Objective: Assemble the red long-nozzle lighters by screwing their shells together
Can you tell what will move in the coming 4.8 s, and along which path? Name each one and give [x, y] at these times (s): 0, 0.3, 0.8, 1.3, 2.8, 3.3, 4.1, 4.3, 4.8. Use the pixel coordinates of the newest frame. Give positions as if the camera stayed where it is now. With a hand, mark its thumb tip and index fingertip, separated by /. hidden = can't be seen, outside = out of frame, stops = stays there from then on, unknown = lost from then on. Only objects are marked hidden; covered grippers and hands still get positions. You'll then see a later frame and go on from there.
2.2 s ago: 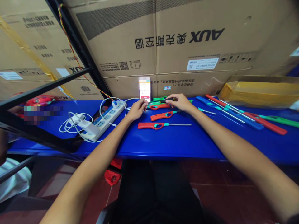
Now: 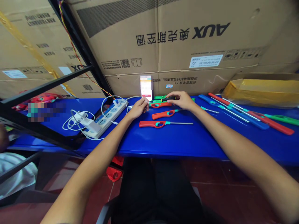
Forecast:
black and yellow screwdriver: [171, 98] [171, 98] [170, 98] [168, 99] [168, 100] [157, 99] [142, 97] [147, 103] [145, 106]
left hand: [150, 99]/[147, 106] [150, 99]/[147, 105] [146, 100]/[145, 104] [145, 100]/[144, 104] [151, 105]/[151, 103] [155, 106]/[154, 107] [148, 93]/[148, 102] [153, 103]/[149, 107] [150, 108]/[149, 108]
right hand: [166, 101]/[165, 99] [166, 101]/[165, 99] [165, 100]/[163, 100] [163, 101]/[162, 101] [165, 102]/[163, 101] [156, 105]/[154, 97] [161, 105]/[158, 108] [164, 103]/[160, 105] [161, 104]/[158, 103]

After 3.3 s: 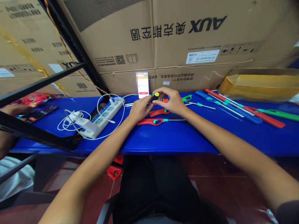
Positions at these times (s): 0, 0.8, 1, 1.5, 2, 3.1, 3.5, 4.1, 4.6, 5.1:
black and yellow screwdriver: [155, 96] [139, 95] [144, 101] [143, 104] stops
left hand: [153, 104]/[152, 104] [145, 91]/[145, 99] [150, 100]/[147, 105] [148, 106]/[146, 106] [146, 105]/[143, 105] [146, 104]/[143, 106] [149, 106]/[145, 108] stops
right hand: [153, 102]/[151, 95] [158, 102]/[155, 105] [162, 100]/[158, 102] [159, 101]/[155, 100] [154, 112]/[151, 111] [159, 105]/[157, 107] [160, 107]/[157, 110] [162, 106]/[159, 110] [160, 109]/[158, 110] [160, 109]/[159, 111]

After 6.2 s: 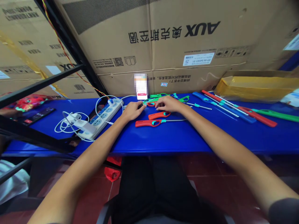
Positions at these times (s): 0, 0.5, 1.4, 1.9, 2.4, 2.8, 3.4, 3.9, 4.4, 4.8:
right hand: [157, 109]/[155, 110] [156, 110]/[153, 109] [153, 113]/[158, 116] [158, 110]/[162, 116] [165, 111]/[156, 114] [162, 110]/[155, 113] [157, 112]/[156, 113] [159, 107]/[157, 109] [156, 107]/[154, 108] [155, 106]/[155, 109]

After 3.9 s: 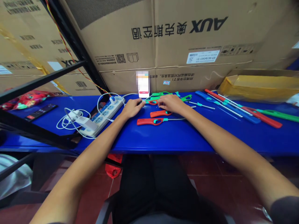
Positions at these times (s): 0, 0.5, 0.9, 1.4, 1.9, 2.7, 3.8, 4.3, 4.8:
left hand: [145, 102]/[141, 108] [147, 102]/[141, 108] [147, 102]/[141, 108] [146, 103]/[141, 108] [146, 103]/[142, 108] [147, 107]/[142, 111] stops
right hand: [161, 105]/[159, 107] [157, 106]/[156, 106] [156, 105]/[157, 108] [159, 104]/[158, 106] [156, 107]/[155, 108] [157, 102]/[156, 101] [158, 103]/[156, 102] [158, 104]/[159, 101] [159, 105]/[159, 102]

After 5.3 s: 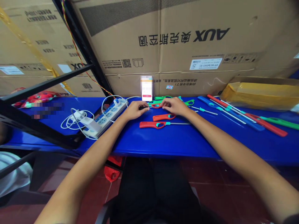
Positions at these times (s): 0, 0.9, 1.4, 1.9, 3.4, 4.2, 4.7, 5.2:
black and yellow screwdriver: [143, 108] [144, 110] [142, 110] [150, 112] stops
red long-nozzle lighter: [168, 117] [168, 117] [167, 114] [163, 114] [161, 102] [156, 104] [159, 101] [159, 101]
left hand: [149, 109]/[148, 109] [147, 112]/[148, 110] [142, 113]/[144, 111] [143, 105]/[144, 107] [156, 106]/[161, 103] [151, 110]/[156, 108] [152, 111]/[157, 106] [147, 110]/[155, 105]
right hand: [163, 108]/[161, 108] [165, 110]/[166, 111] [167, 119]/[167, 116] [167, 117]/[164, 113] [166, 105]/[163, 103] [156, 109]/[148, 103] [154, 118]/[148, 119] [157, 113]/[152, 115]

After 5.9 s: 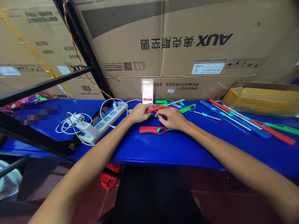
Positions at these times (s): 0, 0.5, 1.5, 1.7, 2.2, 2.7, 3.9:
black and yellow screwdriver: [152, 117] [152, 117] [152, 117] [152, 117] [152, 117] [152, 117] [148, 111]
red long-nozzle lighter: [162, 106] [161, 105] [160, 106] [159, 106] [162, 112] stops
left hand: [149, 114]/[156, 109] [148, 113]/[156, 108] [149, 112]/[154, 105] [150, 114]/[155, 105] [148, 106]/[146, 101] [151, 112]/[152, 108] [151, 115]/[152, 112]
right hand: [159, 116]/[155, 118] [160, 116]/[156, 117] [167, 108]/[159, 98] [162, 111]/[156, 106] [165, 109]/[161, 110] [165, 111]/[161, 111] [171, 115]/[168, 118]

